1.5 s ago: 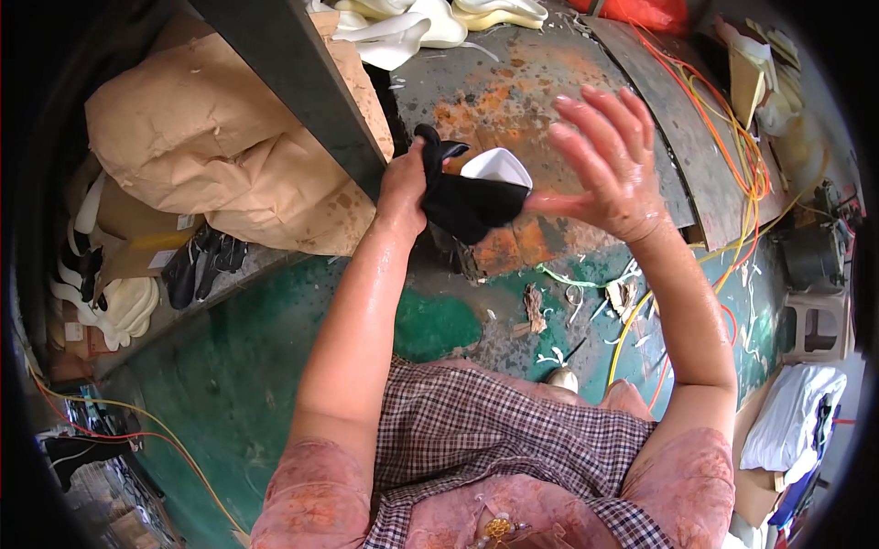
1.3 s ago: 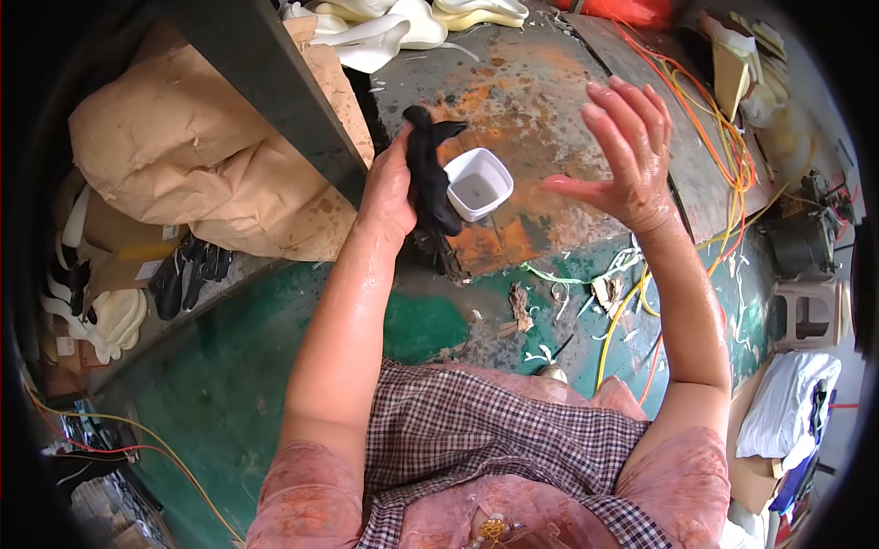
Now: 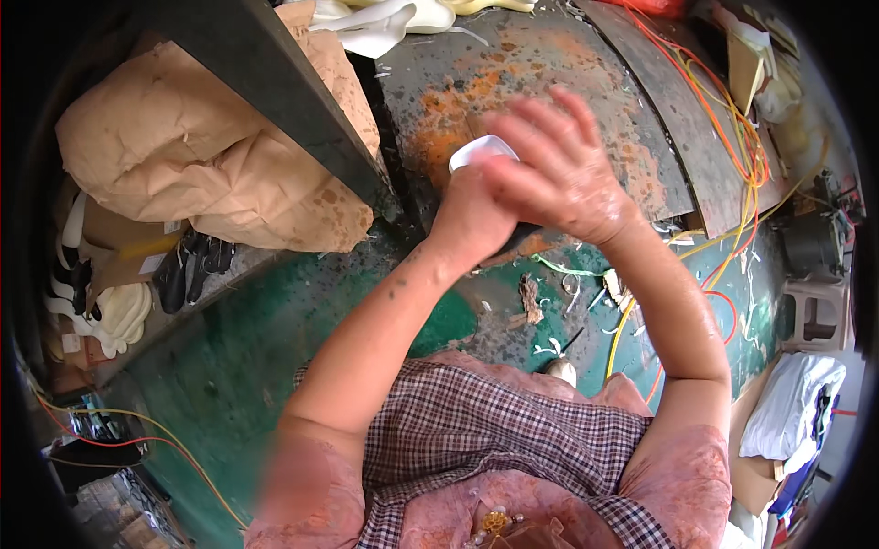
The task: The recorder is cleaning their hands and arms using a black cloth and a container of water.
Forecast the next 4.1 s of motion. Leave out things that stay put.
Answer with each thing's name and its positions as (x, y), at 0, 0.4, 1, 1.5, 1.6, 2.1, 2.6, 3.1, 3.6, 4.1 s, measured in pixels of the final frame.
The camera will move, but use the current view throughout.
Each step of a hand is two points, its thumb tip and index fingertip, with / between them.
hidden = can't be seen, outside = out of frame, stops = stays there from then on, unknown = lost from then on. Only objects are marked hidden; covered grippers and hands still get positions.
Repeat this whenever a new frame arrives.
black cloth: (518, 236) (448, 148) (474, 158) (489, 188) (491, 192) (435, 109) (422, 120) (426, 130) (477, 199) (433, 166)
white plastic container: (478, 156) (478, 156) (478, 156) (478, 156) (478, 156) (478, 156) (478, 156) (478, 156) (548, 214) (498, 163)
left hand: (540, 177)/(540, 164) (400, 96)/(429, 99) (454, 136)/(461, 113) (441, 146)/(439, 136) (439, 150)/(437, 143) (437, 98)/(453, 96) (401, 91)/(424, 95) (409, 97)/(416, 117) (488, 189)/(485, 182) (434, 149)/(409, 143)
right hand: (509, 193)/(474, 147) (624, 92)/(519, 91) (489, 128)/(481, 116) (476, 179)/(472, 176) (484, 182)/(481, 179) (462, 83)/(460, 87) (430, 95)/(414, 120) (519, 206)/(506, 175) (569, 212)/(566, 199) (494, 149)/(487, 144)

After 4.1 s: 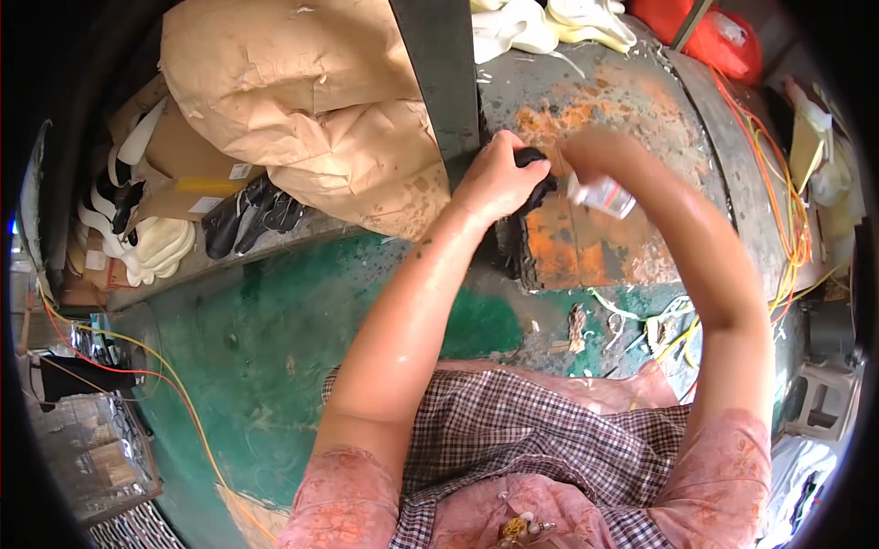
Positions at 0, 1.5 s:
black cloth: (536, 178) (570, 56)
white plastic container: (602, 194) (569, 61)
left hand: (544, 163)/(518, 151) (481, 165)/(582, 165)
right hand: (588, 178)/(581, 171) (657, 229)/(665, 208)

